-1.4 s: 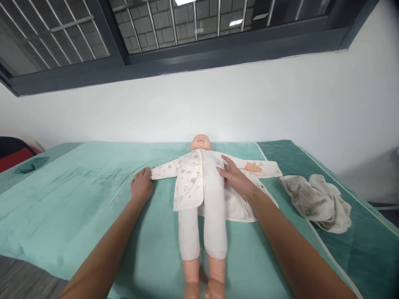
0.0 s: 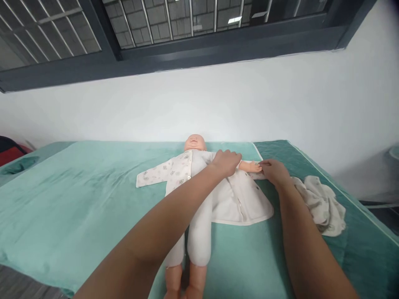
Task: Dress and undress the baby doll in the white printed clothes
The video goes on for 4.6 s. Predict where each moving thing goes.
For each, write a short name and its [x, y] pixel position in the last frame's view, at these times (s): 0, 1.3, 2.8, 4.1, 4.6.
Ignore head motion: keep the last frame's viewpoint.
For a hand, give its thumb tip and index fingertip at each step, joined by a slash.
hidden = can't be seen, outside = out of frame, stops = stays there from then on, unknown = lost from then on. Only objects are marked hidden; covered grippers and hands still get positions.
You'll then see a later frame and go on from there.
baby doll: [192, 195] [190, 198] [193, 208] [192, 202] [193, 202]
white printed baby shirt: [187, 170] [198, 177] [193, 185] [190, 184] [194, 181]
left hand: [232, 165]/[237, 161] [217, 158]/[222, 158] [163, 214]/[167, 216] [171, 174]/[181, 172] [171, 176]/[181, 174]
right hand: [259, 167]/[258, 169] [217, 181]/[210, 162] [218, 221]/[218, 216] [186, 165]/[188, 157] [212, 233]/[208, 208]

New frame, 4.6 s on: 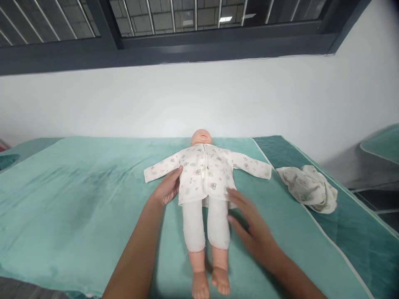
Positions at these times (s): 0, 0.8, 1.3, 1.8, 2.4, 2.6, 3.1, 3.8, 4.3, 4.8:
baby doll: [205, 193] [205, 193] [206, 193] [206, 193] [206, 192] [206, 192] [206, 192] [209, 180] stops
white printed baby shirt: [206, 172] [206, 172] [206, 173] [206, 173] [206, 173] [206, 173] [207, 172] [209, 163] stops
left hand: [184, 168]/[191, 167] [184, 168]/[191, 166] [184, 168]/[191, 166] [184, 168]/[191, 166] [184, 168]/[191, 166] [184, 168]/[191, 166] [184, 166]/[193, 165] [193, 158]/[197, 158] [168, 158]/[176, 155] [155, 163]/[152, 158]
right hand: [231, 217]/[227, 194] [263, 165]/[266, 161] [269, 158]/[272, 154] [272, 158]/[274, 153] [257, 162]/[257, 154] [248, 163]/[247, 156] [239, 170]/[234, 169] [224, 154]/[218, 153] [245, 154]/[240, 152] [274, 166]/[286, 156]

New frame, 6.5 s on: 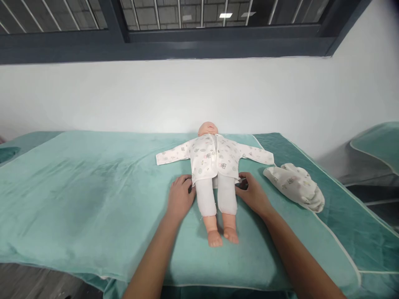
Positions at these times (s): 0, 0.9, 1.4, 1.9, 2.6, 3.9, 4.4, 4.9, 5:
white printed baby pants: [296, 185] [296, 185] [296, 185] [296, 185] [296, 185] [218, 180] [246, 182] [239, 201] [234, 198]
left hand: [194, 185]/[195, 188] [194, 185]/[195, 187] [193, 184]/[194, 188] [194, 178]/[195, 168] [190, 179]/[194, 173] unknown
right hand: [233, 186]/[237, 177] [236, 183]/[239, 174] [244, 182]/[244, 182] [244, 180]/[241, 172] [252, 182]/[250, 175] [280, 198]/[267, 157] [294, 124]/[319, 118] [355, 86]/[305, 127] [321, 109]/[283, 142]

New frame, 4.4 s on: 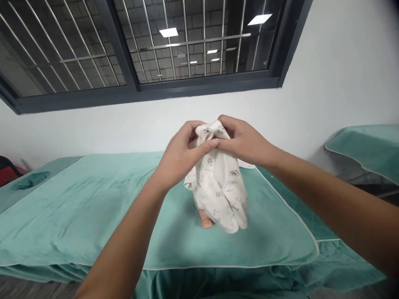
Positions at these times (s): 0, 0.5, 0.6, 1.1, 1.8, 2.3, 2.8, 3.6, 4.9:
white printed baby pants: [218, 176] [218, 191] [216, 190] [216, 191] [206, 191] [203, 192] [204, 184] [214, 226] [212, 227]
left hand: [214, 141]/[206, 132] [218, 158]/[210, 169] [219, 162]/[209, 171] [219, 174]/[221, 166] [202, 158]/[209, 159] [199, 160]/[207, 160] [195, 152]/[208, 155] [221, 203]/[217, 210] [222, 216]/[222, 209]
right hand: [209, 144]/[218, 141] [228, 130]/[226, 143] [225, 136]/[222, 150] [219, 144]/[211, 155] [206, 168]/[199, 169] [205, 180]/[196, 179] [213, 159]/[205, 178] [219, 209]/[216, 209] [228, 204]/[227, 204]

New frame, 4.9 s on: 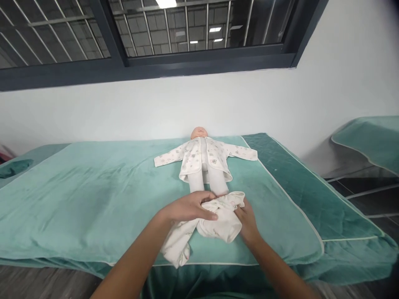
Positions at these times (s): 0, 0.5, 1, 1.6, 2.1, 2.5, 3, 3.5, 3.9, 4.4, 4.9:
white printed baby pants: [208, 222] [204, 195] [202, 191] [203, 185] [203, 188] [203, 187] [201, 187] [201, 187] [201, 188] [203, 185] [205, 186]
left hand: [222, 218]/[221, 209] [213, 181]/[213, 177] [210, 176]/[208, 174] [206, 172]/[204, 172] [202, 173]/[199, 173] [203, 168]/[200, 169] [201, 160]/[198, 166] [203, 172]/[203, 172] [201, 162]/[200, 165] [202, 169]/[203, 167] [204, 169]/[206, 169]
right hand: [228, 201]/[226, 200] [227, 181]/[226, 179] [222, 176]/[219, 168] [207, 165]/[208, 166] [205, 166]/[205, 167] [207, 165]/[207, 165] [200, 175]/[205, 177] [202, 167]/[200, 169] [202, 180]/[196, 176] [201, 169]/[195, 169] [202, 169]/[197, 168]

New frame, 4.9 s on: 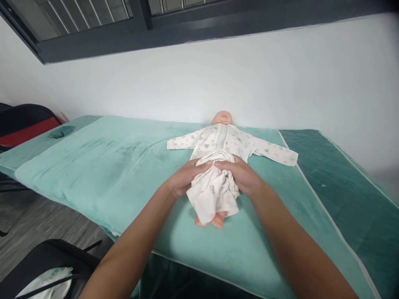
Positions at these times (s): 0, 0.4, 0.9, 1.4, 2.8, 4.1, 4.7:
white printed baby pants: [213, 187] [211, 186] [211, 206] [220, 221] [212, 219] [213, 191] [211, 193]
left hand: [215, 166]/[219, 166] [210, 164]/[213, 162] [207, 200]/[210, 204] [218, 216]/[221, 214] [190, 211]/[193, 218] [190, 176]/[192, 172] [202, 163]/[203, 156]
right hand: [213, 165]/[207, 162] [210, 184]/[204, 179] [212, 186]/[209, 185] [214, 196]/[210, 196] [207, 198]/[212, 195] [218, 162]/[219, 160] [221, 164]/[225, 162]

